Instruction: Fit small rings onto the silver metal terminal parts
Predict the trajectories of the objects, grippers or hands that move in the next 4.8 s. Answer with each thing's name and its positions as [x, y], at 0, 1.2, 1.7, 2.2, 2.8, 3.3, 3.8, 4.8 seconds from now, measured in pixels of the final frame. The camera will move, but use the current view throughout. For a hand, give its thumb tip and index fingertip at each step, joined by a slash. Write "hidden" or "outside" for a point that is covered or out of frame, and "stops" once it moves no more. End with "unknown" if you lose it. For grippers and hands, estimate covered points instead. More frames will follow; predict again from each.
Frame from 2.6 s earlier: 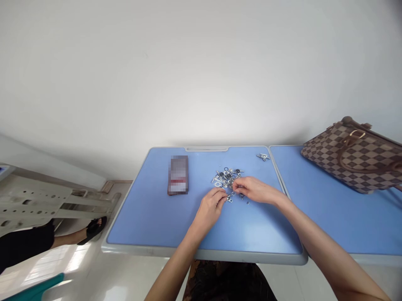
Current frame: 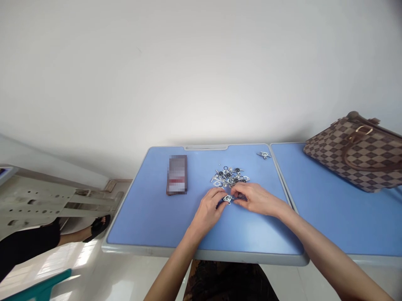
left hand: [227, 201]/[230, 196] [226, 201]/[229, 197] [229, 202]/[227, 194] [227, 200]/[228, 198] [226, 203]/[229, 195] [227, 205]/[224, 197] [221, 203]/[224, 201] [228, 205]/[228, 200]

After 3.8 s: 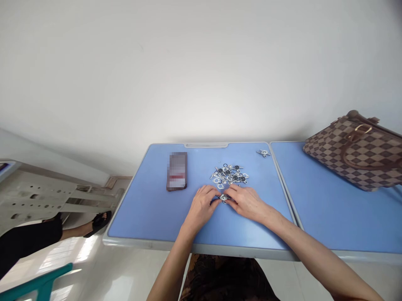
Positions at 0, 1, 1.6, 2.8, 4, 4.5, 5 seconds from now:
right hand: [227, 200]/[226, 196] [232, 201]/[230, 197] [230, 197]/[227, 190] [224, 195]/[223, 190] [230, 196]/[225, 193] [229, 196]/[220, 191] [232, 200]/[225, 196]

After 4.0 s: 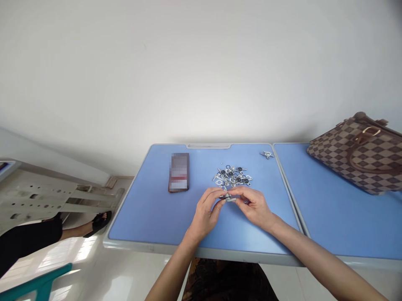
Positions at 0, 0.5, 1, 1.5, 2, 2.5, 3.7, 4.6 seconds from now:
silver metal terminal part with rings: [227, 196] [225, 197] [229, 199] [229, 197] [223, 196] [216, 190] [226, 200] [225, 201]
left hand: [223, 201]/[229, 193] [227, 199]/[230, 194] [230, 201]/[231, 198] [226, 198]/[228, 194] [222, 195]/[224, 191] [216, 190]/[218, 186] [225, 203]/[229, 198] [225, 203]/[227, 200]
right hand: [234, 199]/[228, 196] [233, 199]/[223, 193] [236, 203]/[228, 199] [236, 196]/[233, 191] [238, 195]/[233, 191] [239, 189]/[234, 186] [234, 196]/[233, 200] [232, 199]/[231, 200]

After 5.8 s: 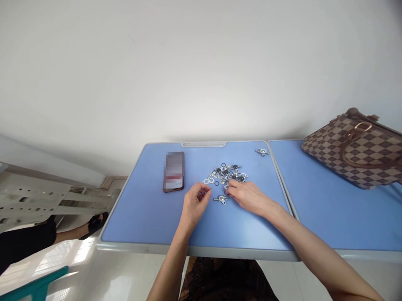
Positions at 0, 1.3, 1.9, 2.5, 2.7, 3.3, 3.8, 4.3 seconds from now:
left hand: [209, 192]/[209, 192] [216, 186]/[221, 185] [223, 185]/[226, 186] [228, 185]/[226, 187] [227, 185]/[227, 190] [224, 197]/[224, 201] [225, 202]/[225, 207] [221, 199]/[221, 205]
right hand: [234, 192]/[231, 196] [230, 188]/[228, 191] [235, 181]/[232, 184] [233, 184]/[231, 187] [233, 185]/[232, 190] [232, 190]/[231, 194] stops

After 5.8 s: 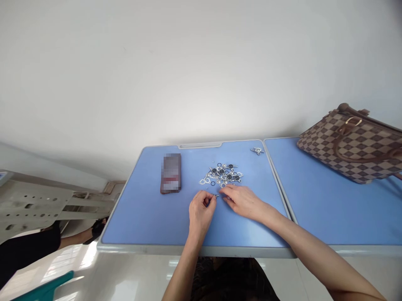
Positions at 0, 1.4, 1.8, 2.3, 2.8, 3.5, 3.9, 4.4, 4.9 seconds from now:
silver metal terminal part with rings: [214, 197] [213, 200] [214, 201] [215, 201] [216, 204] stops
thin metal pin: hidden hidden hidden [225, 189] [226, 199] [220, 199] stops
left hand: [213, 197]/[213, 204] [211, 204]/[215, 197] [213, 204]/[216, 199] [215, 205]/[217, 198] [216, 206]/[220, 200] [214, 206]/[219, 200] [213, 203]/[218, 200] stops
right hand: [227, 198]/[221, 196] [223, 201]/[222, 201] [224, 202]/[219, 203] [226, 184]/[225, 194] [227, 181]/[228, 193] [222, 189]/[223, 199] [222, 190]/[223, 200] [224, 188]/[224, 198] [220, 192]/[221, 201]

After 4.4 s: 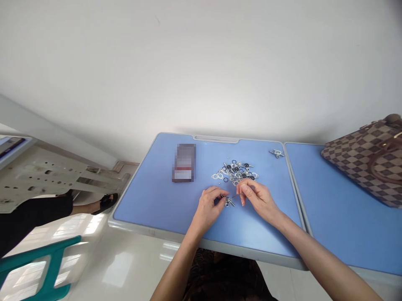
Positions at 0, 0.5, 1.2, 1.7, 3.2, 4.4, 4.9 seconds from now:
right hand: [242, 186]/[240, 196] [237, 189]/[235, 198] [238, 189]/[236, 196] [238, 189]/[235, 197] [240, 199]/[238, 204] [248, 194]/[238, 192] [245, 201]/[236, 202]

